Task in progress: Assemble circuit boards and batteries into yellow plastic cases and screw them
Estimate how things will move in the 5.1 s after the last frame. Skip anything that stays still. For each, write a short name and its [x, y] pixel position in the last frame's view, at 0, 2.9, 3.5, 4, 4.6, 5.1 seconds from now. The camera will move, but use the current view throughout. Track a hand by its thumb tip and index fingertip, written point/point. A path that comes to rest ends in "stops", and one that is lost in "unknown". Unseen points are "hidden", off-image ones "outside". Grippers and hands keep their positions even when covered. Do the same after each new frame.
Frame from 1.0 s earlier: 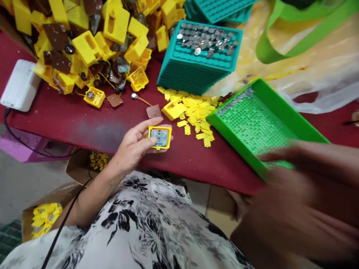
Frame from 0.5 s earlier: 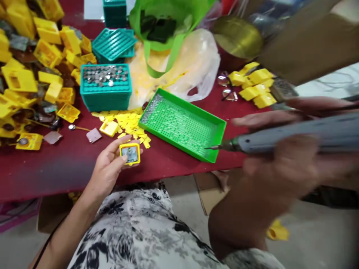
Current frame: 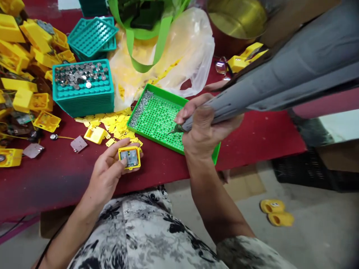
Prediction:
yellow plastic case with fitted circuit board: [130, 158] [128, 183] [82, 180] [62, 174] [56, 165] [59, 170]
silver button batteries: hidden hidden hidden hidden [79, 94] [67, 163]
left hand: [132, 156]/[130, 141] [129, 189]/[138, 171] [82, 183]/[92, 158] [52, 174]/[68, 153] [45, 166]/[61, 151] [53, 173]/[63, 154]

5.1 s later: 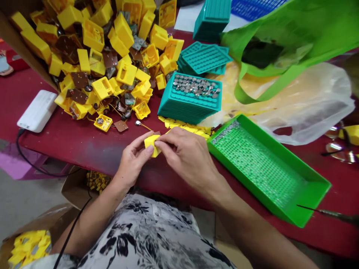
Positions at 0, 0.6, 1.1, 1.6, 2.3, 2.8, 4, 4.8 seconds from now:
yellow plastic case with fitted circuit board: [153, 145] [153, 148] [153, 148] [153, 147] [152, 146] [152, 146] [173, 163] [168, 164]
silver button batteries: [156, 142] [162, 143] [155, 143] [152, 143] [151, 141] [152, 142] hidden [167, 161]
left hand: [157, 145]/[155, 133] [156, 145]/[157, 137] [157, 147]/[156, 136] [152, 145]/[157, 136] [150, 145]/[155, 135] [153, 147]/[156, 135] [185, 160]/[178, 148] [178, 167]/[169, 152]
right hand: [158, 140]/[154, 144] [158, 142]/[159, 144] [156, 142]/[155, 145] [173, 121]/[181, 128] [166, 113]/[166, 116] [154, 141]/[155, 143] [225, 175]/[225, 178] [192, 151]/[185, 152]

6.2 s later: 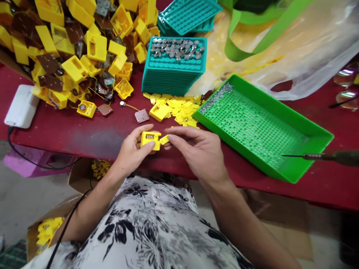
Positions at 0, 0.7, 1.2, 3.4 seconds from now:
yellow plastic case with fitted circuit board: [150, 140] [153, 141] [155, 141] [201, 138]
small yellow battery cover: [164, 140] [156, 139] [156, 139] hidden
left hand: [158, 141]/[154, 127] [157, 144]/[156, 128] [155, 135]/[158, 128] [218, 143]/[202, 129]
right hand: [167, 136]/[164, 132] [161, 137]/[159, 139] [161, 136]/[161, 136] unknown

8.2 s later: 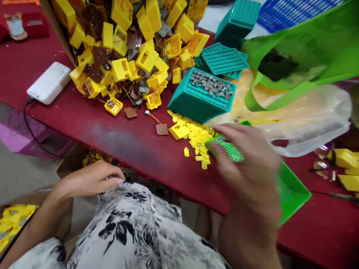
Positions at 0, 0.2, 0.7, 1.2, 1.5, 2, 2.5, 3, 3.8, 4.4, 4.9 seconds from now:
yellow plastic case with wired board and buzzer: [179, 131] [179, 131] [162, 142] [129, 113] [128, 116] [130, 122] [124, 117] [106, 125] [19, 66] stops
yellow plastic case with wired board and buzzer: [113, 106] [113, 106] [113, 106] [113, 106] [113, 106] [113, 106] [113, 106] [113, 106] [113, 106] [112, 110] [123, 115]
left hand: [122, 179]/[123, 185] [158, 169]/[161, 170] [149, 151]/[158, 130] [132, 114]/[128, 110] [132, 116]/[131, 109] [132, 110]/[132, 121] [123, 100]/[126, 114] [108, 114]/[113, 116] [31, 55]/[21, 63] [101, 122]/[101, 116] [107, 118]/[100, 107]
right hand: [202, 142]/[202, 126] [182, 134]/[172, 123] [155, 140]/[163, 133] [151, 119]/[144, 114] [152, 127]/[150, 126] [153, 135]/[149, 135] [162, 125]/[159, 125] [110, 124]/[108, 125] [139, 119]/[136, 117] [112, 117]/[116, 107] [123, 121]/[127, 113]

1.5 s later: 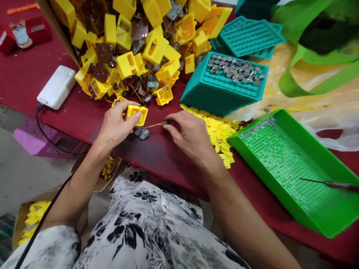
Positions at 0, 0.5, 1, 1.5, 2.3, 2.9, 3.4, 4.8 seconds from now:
yellow plastic case with wired board and buzzer: [137, 115] [140, 121] [132, 117] [116, 126] [29, 75] stops
yellow plastic case with wired board and buzzer: [119, 101] [119, 101] [119, 101] [119, 101] [119, 101] [119, 109] [132, 114] [141, 105]
yellow plastic case with wired board and buzzer: [164, 95] [164, 95] [164, 95] [164, 95] [164, 95] [164, 95] [164, 95] [178, 133]
left hand: [141, 115]/[140, 107] [141, 108]/[142, 120] [131, 99]/[135, 113] [116, 115]/[121, 117] [37, 62]/[29, 72] [109, 123]/[109, 117] [115, 118]/[107, 107] [128, 99]/[134, 98]
right hand: [164, 124]/[162, 123] [165, 133]/[161, 133] [175, 122]/[172, 123] [119, 126]/[117, 127] [150, 118]/[146, 116] [120, 116]/[123, 106] [132, 121]/[136, 111] [183, 139]/[177, 127]

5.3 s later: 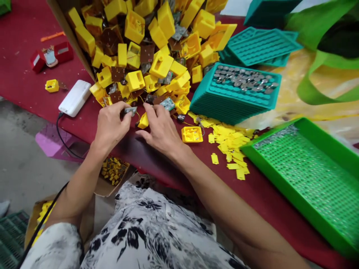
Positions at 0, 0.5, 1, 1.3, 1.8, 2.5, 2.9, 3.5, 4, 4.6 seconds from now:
yellow plastic case with wired board and buzzer: [144, 120] [154, 161] [144, 163] [142, 159] [154, 157] [154, 153] [155, 149] [167, 171] [175, 159] [185, 163]
left hand: [129, 112]/[132, 111] [147, 165]/[158, 172] [143, 163]/[148, 172] [141, 166]/[133, 154] [155, 165]/[150, 146] [157, 143]/[151, 153] [155, 139]/[156, 148] [158, 159]/[169, 163] [171, 160]/[173, 146] [182, 163]/[181, 148]
right hand: [141, 130]/[144, 108] [148, 164]/[158, 159] [159, 160]/[151, 159] [150, 146]/[144, 147] [166, 135]/[159, 132] [185, 155]/[180, 147] [176, 149]/[176, 148] [186, 147]/[184, 148] [187, 160]/[185, 158] [194, 165]/[185, 167]

